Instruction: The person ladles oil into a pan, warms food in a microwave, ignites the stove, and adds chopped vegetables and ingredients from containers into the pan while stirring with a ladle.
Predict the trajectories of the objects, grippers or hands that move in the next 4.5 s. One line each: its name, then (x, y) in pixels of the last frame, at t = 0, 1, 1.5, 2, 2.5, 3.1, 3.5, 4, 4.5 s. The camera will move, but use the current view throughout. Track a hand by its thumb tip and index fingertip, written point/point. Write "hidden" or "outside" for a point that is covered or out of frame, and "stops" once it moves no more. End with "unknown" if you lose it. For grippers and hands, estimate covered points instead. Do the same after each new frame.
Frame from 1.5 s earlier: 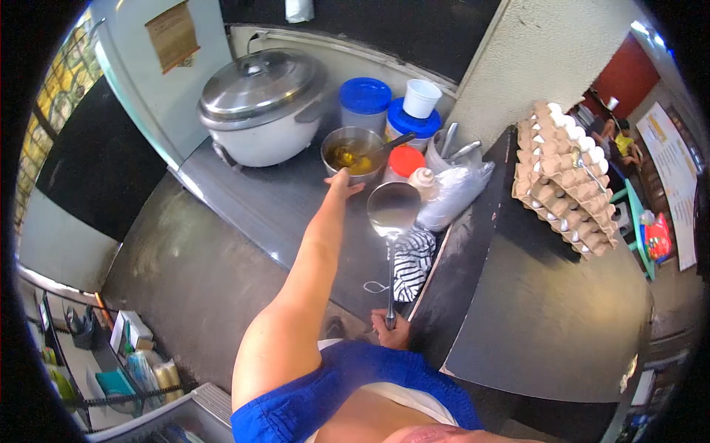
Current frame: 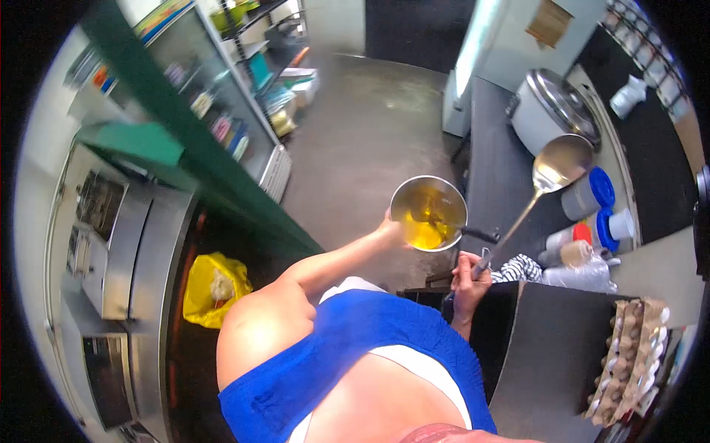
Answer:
steel bowl of oil: (428, 214) (209, 398) outside outside outside hidden hidden hidden hidden
black-handled ladle: (460, 229) (200, 394) outside outside outside outside hidden hidden hidden
long steel serving spoon: (527, 208) (190, 201) (103, 329) (146, 432) outside outside outside outside outside
left hand: (418, 222)/(414, 207) (224, 419)/(218, 408) outside outside outside outside unknown
right hand: (464, 254)/(462, 252) (172, 412)/(173, 409) (139, 439)/(138, 436) outside outside outside unknown

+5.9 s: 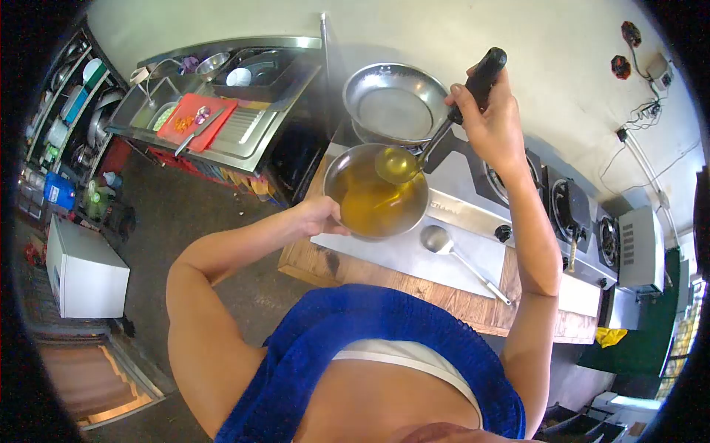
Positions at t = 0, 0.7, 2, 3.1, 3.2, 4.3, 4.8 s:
steel bowl of oil: (376, 192) (377, 180) (372, 171) (360, 215) (360, 216) (366, 203) (371, 184)
black-handled ladle: (440, 131) (440, 115) (438, 78) (425, 119) (428, 121) (421, 186) (453, 117)
left hand: (341, 213)/(352, 203) (345, 201)/(354, 190) (340, 193)/(349, 184) (329, 238)/(339, 234) (329, 239)/(340, 234) (335, 224)/(347, 219) (337, 206)/(348, 199)
right hand: (457, 85)/(473, 77) (451, 79)/(470, 67) (444, 49)/(464, 44) (439, 160)/(427, 139) (440, 154)/(435, 135) (440, 175)/(449, 168) (473, 85)/(484, 89)

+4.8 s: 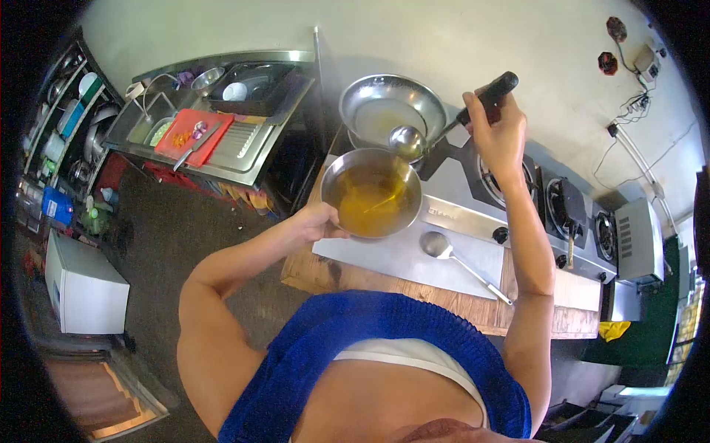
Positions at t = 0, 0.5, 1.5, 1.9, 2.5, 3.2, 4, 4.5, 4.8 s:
steel bowl of oil: (372, 194) (370, 190) (378, 230) (383, 253) (461, 302) (580, 343) (618, 364) (634, 365) (641, 366)
black-handled ladle: (449, 126) (431, 94) (410, 258) (411, 270) (478, 310) (580, 358) (617, 376) (632, 375) (639, 376)
long steel serving spoon: (464, 265) (464, 265) (464, 265) (464, 265) (480, 304) (528, 396) (574, 410) (600, 398) (604, 413)
left hand: (340, 216)/(350, 209) (339, 213)/(348, 205) (339, 242)/(342, 243) (343, 261)/(345, 264) (420, 312)/(421, 313) (557, 334)/(556, 334) (608, 354)/(605, 355) (625, 357)/(624, 358) (634, 359)/(632, 360)
right hand: (467, 95)/(478, 98) (439, 126)/(436, 109) (412, 287)/(409, 267) (455, 288)/(463, 268) (505, 329)/(509, 320) (518, 417)/(518, 417) (576, 414)/(576, 414) (600, 405)/(601, 404) (611, 404)/(612, 404)

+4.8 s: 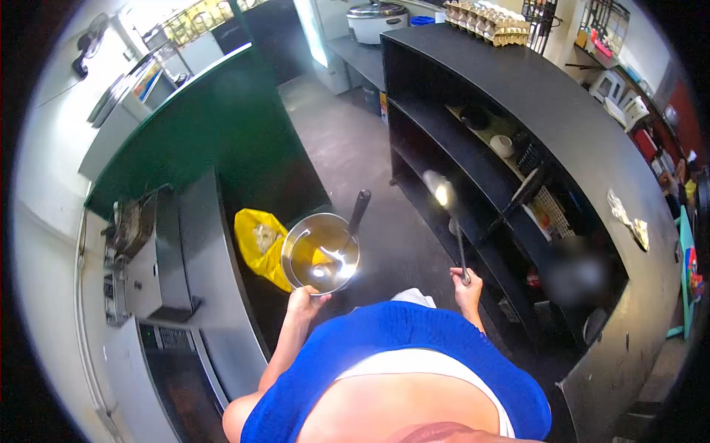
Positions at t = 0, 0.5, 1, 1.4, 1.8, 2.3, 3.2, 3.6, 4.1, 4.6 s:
steel bowl of oil: (321, 254) (323, 132) (346, 77) (372, 59) (391, 55) (398, 50) (409, 41) stops
black-handled ladle: (348, 235) (344, 103) (361, 56) (382, 40) (397, 38) (404, 38) (412, 32) stops
long steel serving spoon: (456, 224) (473, 123) (454, 39) (437, 19) (442, 21) (445, 26) (444, 22) (434, 20) (429, 26) hidden
left hand: (316, 286)/(320, 281) (317, 146)/(321, 145) (339, 83)/(340, 83) (363, 57)/(365, 59) (381, 52)/(383, 51) (390, 48)/(392, 47) (401, 39)/(397, 41) (355, 66)/(355, 66) (328, 130)/(326, 134) unknown
right hand: (455, 274)/(453, 269) (444, 142)/(442, 141) (425, 69)/(427, 66) (423, 49)/(428, 48) (424, 51)/(432, 49) (426, 51)/(434, 53) (425, 51)/(434, 51) (452, 42)/(460, 39) (466, 52)/(470, 51) unknown

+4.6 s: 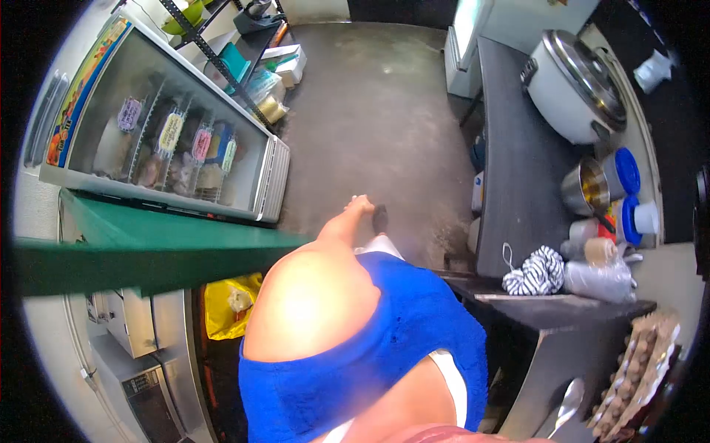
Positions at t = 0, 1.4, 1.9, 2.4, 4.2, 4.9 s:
glass fridge door: (172, 135) (168, 128) (160, 122) (182, 70) hidden hidden

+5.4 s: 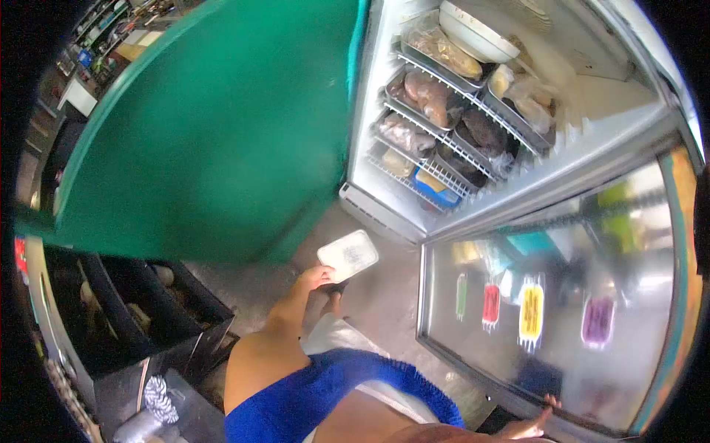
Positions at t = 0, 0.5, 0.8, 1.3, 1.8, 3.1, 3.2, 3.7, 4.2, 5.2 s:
long steel serving spoon: (53, 332) (53, 332) (53, 332) (53, 332) (53, 332) (100, 116) (103, 105) (109, 89) (110, 79) (104, 83)
glass fridge door: (544, 308) (522, 391) outside (205, 344) (205, 344) hidden hidden hidden hidden hidden
rectangular lidded plastic container: (348, 256) (288, 333) (249, 342) (147, 316) (121, 308) (84, 150) (94, 140) (100, 121) (104, 104) (94, 106)
crumpled plastic bag: hidden hidden hidden hidden (32, 201) (32, 201) (32, 201) (32, 199) (60, 176) hidden
left hand: (332, 268)/(334, 261) (277, 347)/(279, 338) (246, 362)/(248, 351) (151, 340)/(152, 323) (125, 326)/(128, 315) (71, 160)/(72, 157) (45, 153)/(41, 154) unknown
right hand: (549, 406)/(553, 396) (436, 424)/(490, 398) (338, 387)/(442, 410) (172, 316)/(167, 309) (58, 318)/(52, 320) (92, 136)/(96, 138) (94, 127)/(99, 128) (101, 108)/(106, 109) (106, 92)/(107, 95) (97, 93)/(100, 96)

